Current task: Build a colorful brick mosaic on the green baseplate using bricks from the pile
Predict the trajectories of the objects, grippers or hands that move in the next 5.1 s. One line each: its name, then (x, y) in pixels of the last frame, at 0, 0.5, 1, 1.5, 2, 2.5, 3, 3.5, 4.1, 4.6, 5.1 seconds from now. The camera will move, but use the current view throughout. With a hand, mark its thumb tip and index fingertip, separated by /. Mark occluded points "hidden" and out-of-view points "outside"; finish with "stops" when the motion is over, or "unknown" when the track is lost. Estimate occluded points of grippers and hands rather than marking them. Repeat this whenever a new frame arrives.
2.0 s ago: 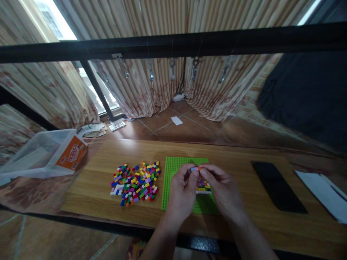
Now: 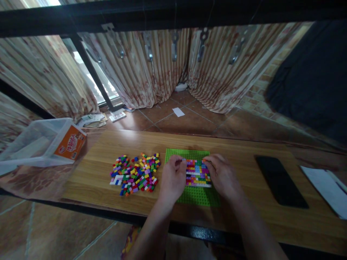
light blue brick: hidden hidden hidden (195, 163) (217, 162) (204, 166) (203, 165) hidden hidden hidden hidden
left hand: (185, 161)/(186, 163) (185, 162)/(188, 164) (186, 162)/(189, 163) (196, 163)/(198, 163) (190, 162)/(191, 159) (190, 165)/(190, 161) (189, 167)/(191, 163) (190, 167)/(192, 164) (190, 167)/(192, 163) (170, 160)/(171, 154) (146, 163)/(151, 159)
right hand: (205, 161)/(201, 163) (204, 162)/(199, 164) (205, 163)/(200, 160) (198, 168)/(194, 162) (219, 163)/(217, 161) (207, 165)/(204, 169) (205, 165)/(204, 166) (206, 163)/(205, 157) (203, 164)/(200, 163) (205, 165)/(202, 161) (212, 160)/(209, 158)

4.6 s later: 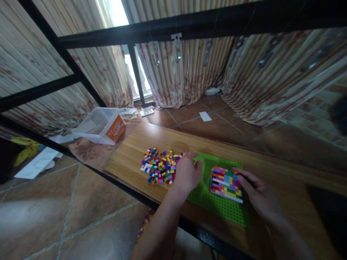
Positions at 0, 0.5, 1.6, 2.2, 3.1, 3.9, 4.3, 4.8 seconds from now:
orange brick: hidden hidden (239, 165) (243, 171) (240, 171) (244, 170) (237, 171) (236, 171)
dark purple brick: hidden hidden (233, 166) (240, 174) (224, 173) hidden hidden (214, 168)
yellow brick: hidden hidden (231, 169) (235, 175) hidden hidden hidden hidden
left hand: (199, 161)/(199, 156) (174, 159)/(178, 155) (238, 171)/(230, 168) (248, 179)/(241, 177) (243, 175)/(237, 178) (231, 168)/(226, 172) stops
right hand: (237, 176)/(233, 171) (247, 173)/(243, 170) (241, 172)/(238, 166) (245, 173)/(246, 170) (241, 173)/(240, 168) (245, 171)/(241, 171) (239, 171)/(233, 171) (237, 169)/(233, 172)

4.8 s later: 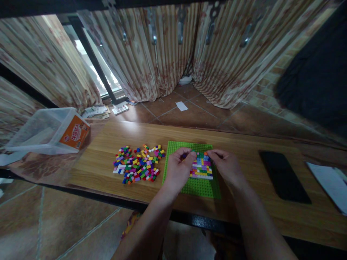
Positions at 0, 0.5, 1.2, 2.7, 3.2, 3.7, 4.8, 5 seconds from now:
dark purple brick: (184, 155) (185, 155) hidden hidden hidden (192, 153) (214, 150) (210, 152)
left hand: (197, 153)/(195, 156) (197, 153)/(195, 158) (199, 154)/(198, 157) (193, 151)/(194, 153) (196, 149)/(196, 154) (180, 140)/(194, 144) (190, 150)/(188, 152) (188, 151)/(188, 151)
right hand: (206, 151)/(204, 154) (205, 153)/(204, 155) (214, 147)/(209, 148) (207, 159)/(205, 156) (206, 160)/(203, 157) (198, 156)/(193, 153) (215, 151)/(213, 151) (210, 154)/(207, 154)

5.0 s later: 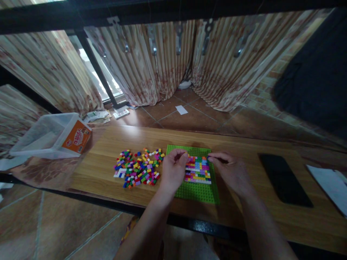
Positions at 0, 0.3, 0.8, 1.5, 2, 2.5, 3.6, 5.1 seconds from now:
green baseplate with brick mosaic: (190, 173) (190, 173) (190, 173) (190, 173) (190, 173) (190, 173) (192, 175) (198, 178)
left hand: (188, 155)/(188, 155) (190, 156)/(190, 156) (192, 157)/(193, 158) (205, 162)/(201, 154) (186, 157)/(184, 151) (190, 160)/(190, 154) (190, 167)/(190, 164) (156, 162)/(161, 160)
right hand: (210, 158)/(207, 157) (206, 158)/(204, 159) (205, 159)/(203, 159) (206, 166)/(203, 161) (208, 161)/(207, 159) (208, 162)/(205, 160) (210, 175)/(206, 176) (218, 154)/(220, 151)

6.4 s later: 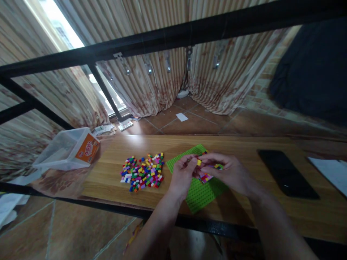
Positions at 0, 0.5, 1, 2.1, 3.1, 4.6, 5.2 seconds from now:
yellow brick: (199, 162) (217, 155) (211, 156) (210, 156) hidden hidden hidden
yellow brick: hidden hidden hidden hidden hidden (174, 152) (195, 154)
left hand: (201, 158)/(200, 159) (201, 155)/(202, 155) (196, 158)/(197, 156) (197, 160)/(196, 158) (194, 168)/(197, 163) (174, 154)/(174, 153) (207, 167)/(203, 159)
right hand: (202, 168)/(197, 161) (217, 159)/(213, 157) (213, 159)/(207, 156) (211, 158)/(209, 160) (210, 158)/(208, 160) (220, 154)/(219, 156) (206, 167)/(200, 165)

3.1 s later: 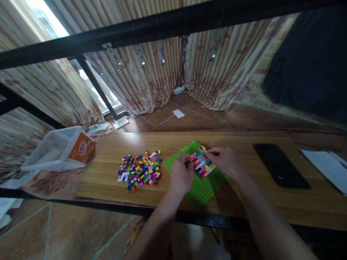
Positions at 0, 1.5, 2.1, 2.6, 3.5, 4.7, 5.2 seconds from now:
yellow brick: hidden (170, 149) (192, 150) (212, 152) (205, 151) hidden hidden
left hand: (191, 164)/(194, 159) (171, 151)/(171, 150) (204, 163)/(200, 155) (187, 155)/(186, 151) (187, 160)/(187, 156) (148, 160)/(152, 157) (152, 160)/(155, 159)
right hand: (207, 153)/(205, 156) (217, 149)/(216, 151) (203, 163)/(198, 161) (213, 154)/(212, 154) (202, 153)/(204, 150) (209, 150)/(210, 149) (209, 150)/(209, 149)

